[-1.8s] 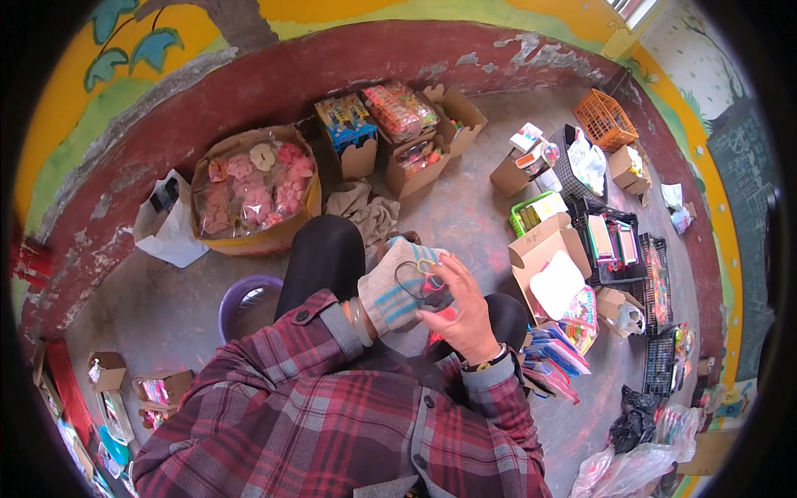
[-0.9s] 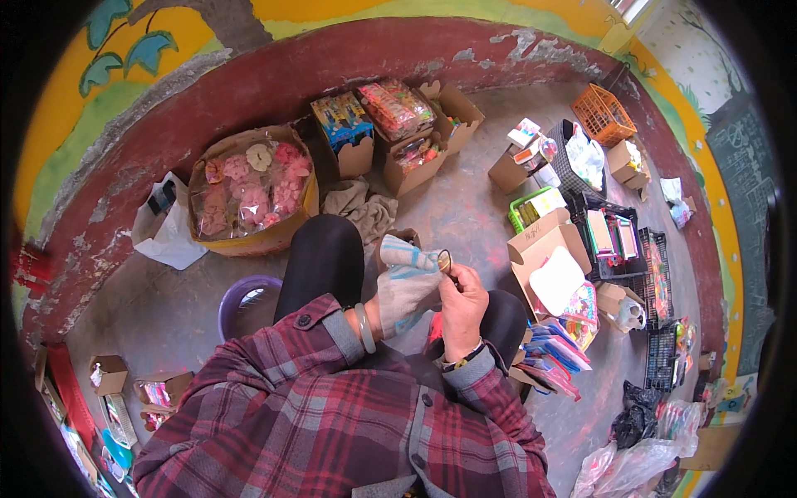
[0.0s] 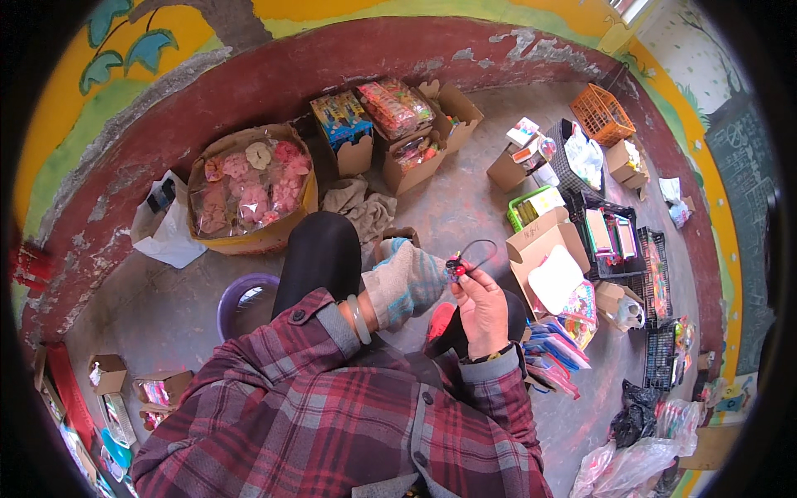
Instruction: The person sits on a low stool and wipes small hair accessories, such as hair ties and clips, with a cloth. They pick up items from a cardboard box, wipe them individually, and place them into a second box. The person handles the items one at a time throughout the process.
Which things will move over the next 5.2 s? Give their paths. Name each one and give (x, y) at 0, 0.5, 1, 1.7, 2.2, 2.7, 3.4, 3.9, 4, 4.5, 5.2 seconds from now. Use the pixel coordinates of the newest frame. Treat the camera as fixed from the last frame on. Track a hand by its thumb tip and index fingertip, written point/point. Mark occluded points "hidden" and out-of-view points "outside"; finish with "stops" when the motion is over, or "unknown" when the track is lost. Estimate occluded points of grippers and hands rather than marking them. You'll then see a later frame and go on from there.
beige cloth with blue stripes: (405, 283) (360, 223) (335, 211) (365, 225) (401, 237) (394, 237) hidden hidden hidden (435, 298) (416, 298)
dark hair ties with red and yellow beads: (466, 261) (460, 269) (419, 285) hidden hidden hidden hidden hidden hidden hidden hidden
brown hair ties on white card: hidden hidden hidden hidden hidden hidden (471, 379) (495, 392) (499, 389) (519, 344) (456, 301)
left hand: (430, 260)/(441, 272) (375, 195)/(394, 201) (312, 183)/(346, 175) (378, 211)/(388, 204) (412, 219)/(417, 210) (397, 217)/(400, 207) unknown
right hand: (466, 275)/(463, 262) (470, 277)/(465, 271) (425, 283)/(429, 275) (547, 364)/(540, 359) (467, 385)/(473, 379) (455, 376)/(460, 375) (470, 380)/(470, 375) (509, 393)/(509, 384) (514, 386)/(512, 378) (539, 318)/(539, 313) (465, 292)/(462, 276)

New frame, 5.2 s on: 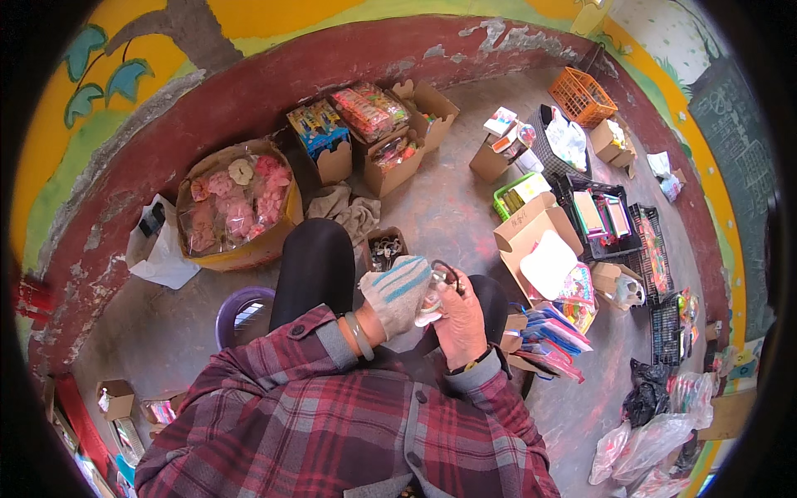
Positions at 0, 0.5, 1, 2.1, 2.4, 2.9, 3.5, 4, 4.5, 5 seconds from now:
beige cloth with blue stripes: (396, 294) (380, 283) (412, 306) (405, 297) (399, 295) (392, 282) (401, 300) (392, 292) (394, 298) (399, 300)
brown hair ties on white card: (436, 293) (438, 315) hidden (431, 322) (429, 314) (485, 288) (442, 282) (433, 284) (437, 295) (442, 294)
left hand: (430, 297)/(429, 278) (416, 284)/(413, 273) (430, 314)/(445, 303) (429, 308)/(441, 294) (426, 305)/(441, 281) (427, 284)/(435, 272) (432, 294)/(440, 286) (427, 294)/(429, 287) (432, 311)/(424, 286) (431, 313)/(434, 291)
right hand: (444, 283)/(441, 268) (439, 307)/(438, 294) (436, 309)/(439, 292) (436, 300)/(427, 294) (428, 300)/(420, 292) (486, 278)/(473, 274) (453, 275)/(440, 261) (451, 271)/(430, 261) (444, 275)/(432, 271) (455, 276)/(444, 269)

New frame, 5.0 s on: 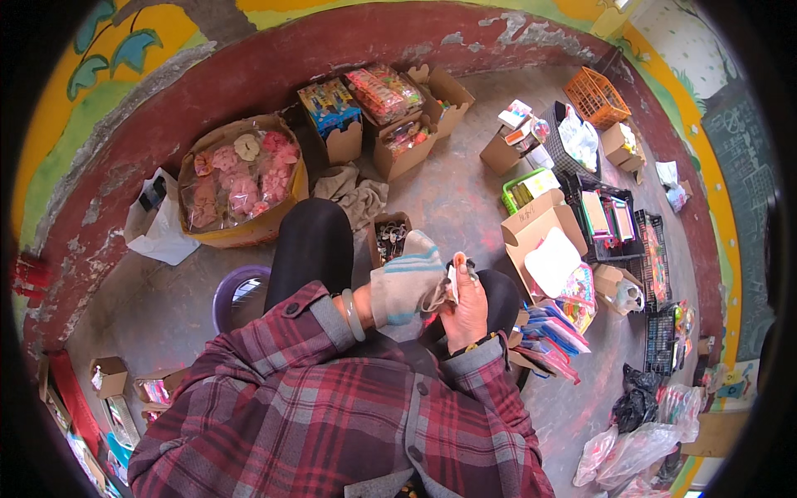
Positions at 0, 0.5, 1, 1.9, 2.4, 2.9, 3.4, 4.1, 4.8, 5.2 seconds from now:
beige cloth with blue stripes: (406, 289) (406, 287) (351, 231) (333, 219) (384, 235) (395, 239) (369, 234) (394, 251) (396, 264) (381, 254)
brown hair ties on white card: (450, 285) (436, 295) (461, 273) (403, 273) stops
yellow hair ties with white tag: hidden hidden hidden hidden hidden hidden hidden (519, 353) (461, 313) (408, 275)
left hand: (438, 304)/(443, 282) (435, 297)/(448, 270) (368, 207)/(377, 202) (354, 200)/(356, 199) (423, 252)/(429, 230) (421, 248)/(421, 229) (367, 208)/(377, 201) (426, 260)/(427, 238) (388, 239)/(410, 243) (407, 250)/(401, 230)
right hand: (465, 268)/(453, 260) (449, 268)/(436, 261) (476, 258)/(465, 253) (460, 261)/(451, 258) (503, 365)/(498, 364) (457, 370)/(468, 364) (456, 378)/(458, 376) (532, 358)/(531, 352) (414, 276)/(407, 264) (422, 277)/(419, 266)

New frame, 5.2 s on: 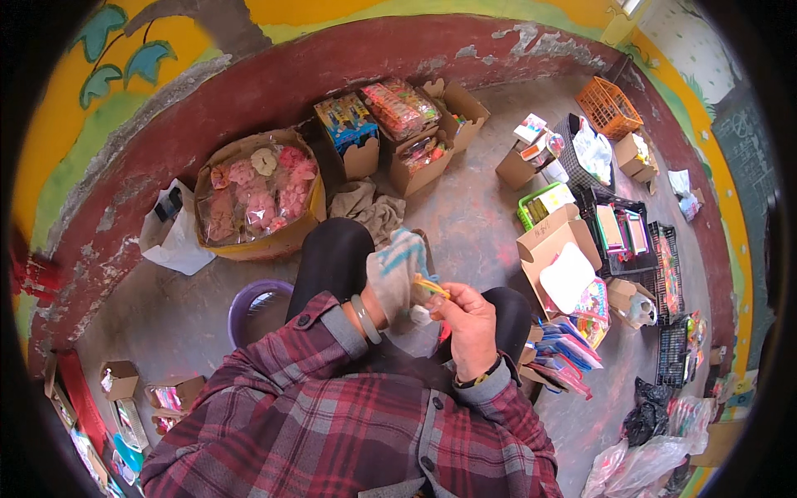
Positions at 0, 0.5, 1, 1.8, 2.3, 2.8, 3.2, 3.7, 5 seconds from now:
beige cloth with blue stripes: (398, 274) (428, 281) (359, 253) (332, 231) (382, 250) (403, 262) (403, 260) (394, 266) (398, 290)
yellow hair ties with white tag: (426, 296) (437, 294) (448, 291) (408, 270) stops
left hand: (425, 270)/(419, 251) (437, 268)/(446, 268) (382, 254)/(395, 242) (364, 237)/(367, 203) (413, 241)/(424, 225) (425, 248)/(432, 231) (411, 253)/(416, 233) (428, 264)/(432, 242) (438, 276)/(445, 263)
right hand: (439, 299)/(436, 287) (454, 290)/(464, 271) (463, 278)/(462, 270) (470, 262)/(466, 252) (558, 378)/(553, 374) (480, 388)/(482, 383) (463, 392)/(467, 390) (490, 391)/(489, 388) (436, 286)/(438, 284)

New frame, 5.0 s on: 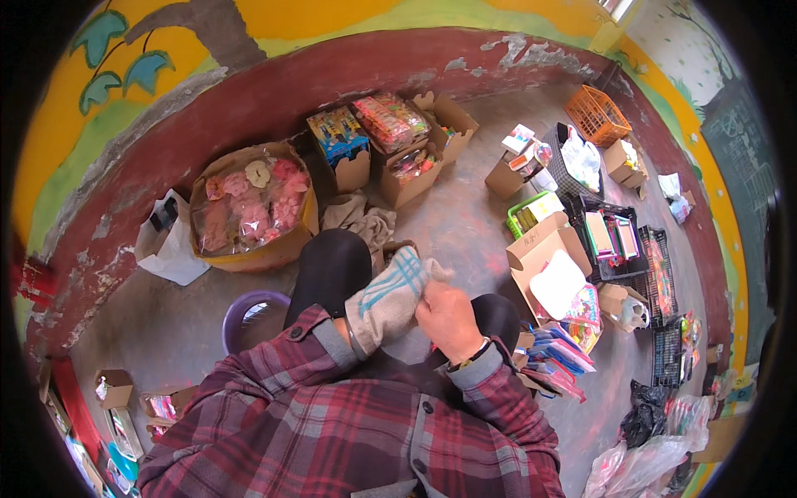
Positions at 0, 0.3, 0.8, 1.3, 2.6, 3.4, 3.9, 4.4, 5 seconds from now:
beige cloth with blue stripes: (389, 299) (384, 297) (377, 295) (368, 286) (324, 251) (382, 275) (435, 285) (404, 284) (398, 286)
pink decorated hair ties: hidden (421, 296) (414, 294) (421, 302) (424, 264) hidden hidden (403, 264) (403, 264)
left hand: (428, 284)/(434, 271) (423, 285)/(426, 279) (420, 279)/(426, 274) (414, 257)/(422, 267) (338, 231)/(349, 207) (376, 233)/(395, 236) (462, 297)/(474, 280) (435, 292)/(447, 284) (436, 295)/(446, 271)
right hand: (425, 294)/(427, 292) (412, 299)/(415, 291) (418, 303)/(417, 287) (430, 308)/(425, 301) (420, 267)/(425, 272) (554, 357)/(546, 354) (476, 394)/(477, 390) (455, 396)/(463, 391) (501, 392)/(494, 391)

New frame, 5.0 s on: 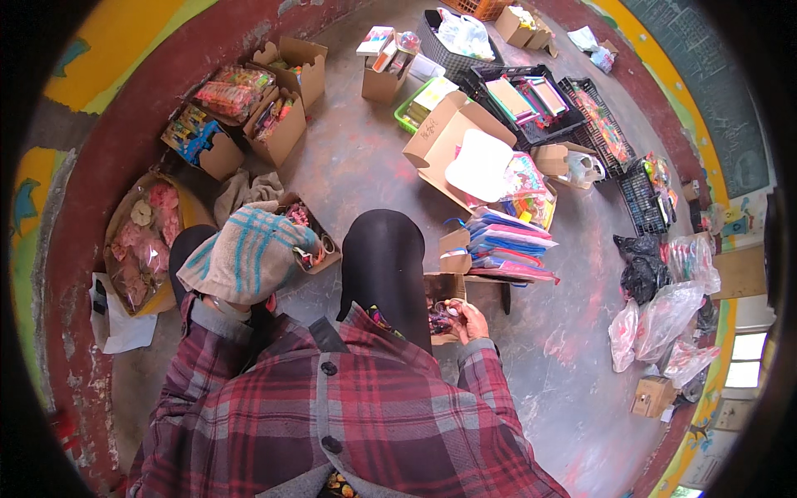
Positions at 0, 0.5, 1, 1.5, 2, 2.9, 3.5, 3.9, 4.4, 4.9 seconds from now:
beige cloth with blue stripes: (247, 255) (253, 257) (250, 264) (242, 267) (178, 224) (188, 224) (265, 191) (271, 204) (270, 203) (253, 218)
pale hair ties with purple bead: (451, 311) (460, 267) (301, 238) (287, 252) (306, 237) hidden hidden hidden hidden hidden
left hand: (294, 244)/(291, 214) (302, 250)/(302, 228) (286, 250)/(287, 235) (247, 214)/(269, 231) (156, 193)/(170, 189) (218, 209)/(223, 197) (279, 196)/(287, 182) (299, 206)/(310, 195) (297, 211)/(307, 200) (291, 225)/(294, 215)
right hand: (462, 304)/(454, 305) (487, 264)/(467, 260) (306, 224)/(291, 227) (294, 240)/(282, 241) (306, 226)/(302, 232) (462, 241)/(451, 237) (430, 315)/(438, 307) (422, 312)/(442, 304) (431, 313)/(436, 313) (470, 316)/(464, 306)

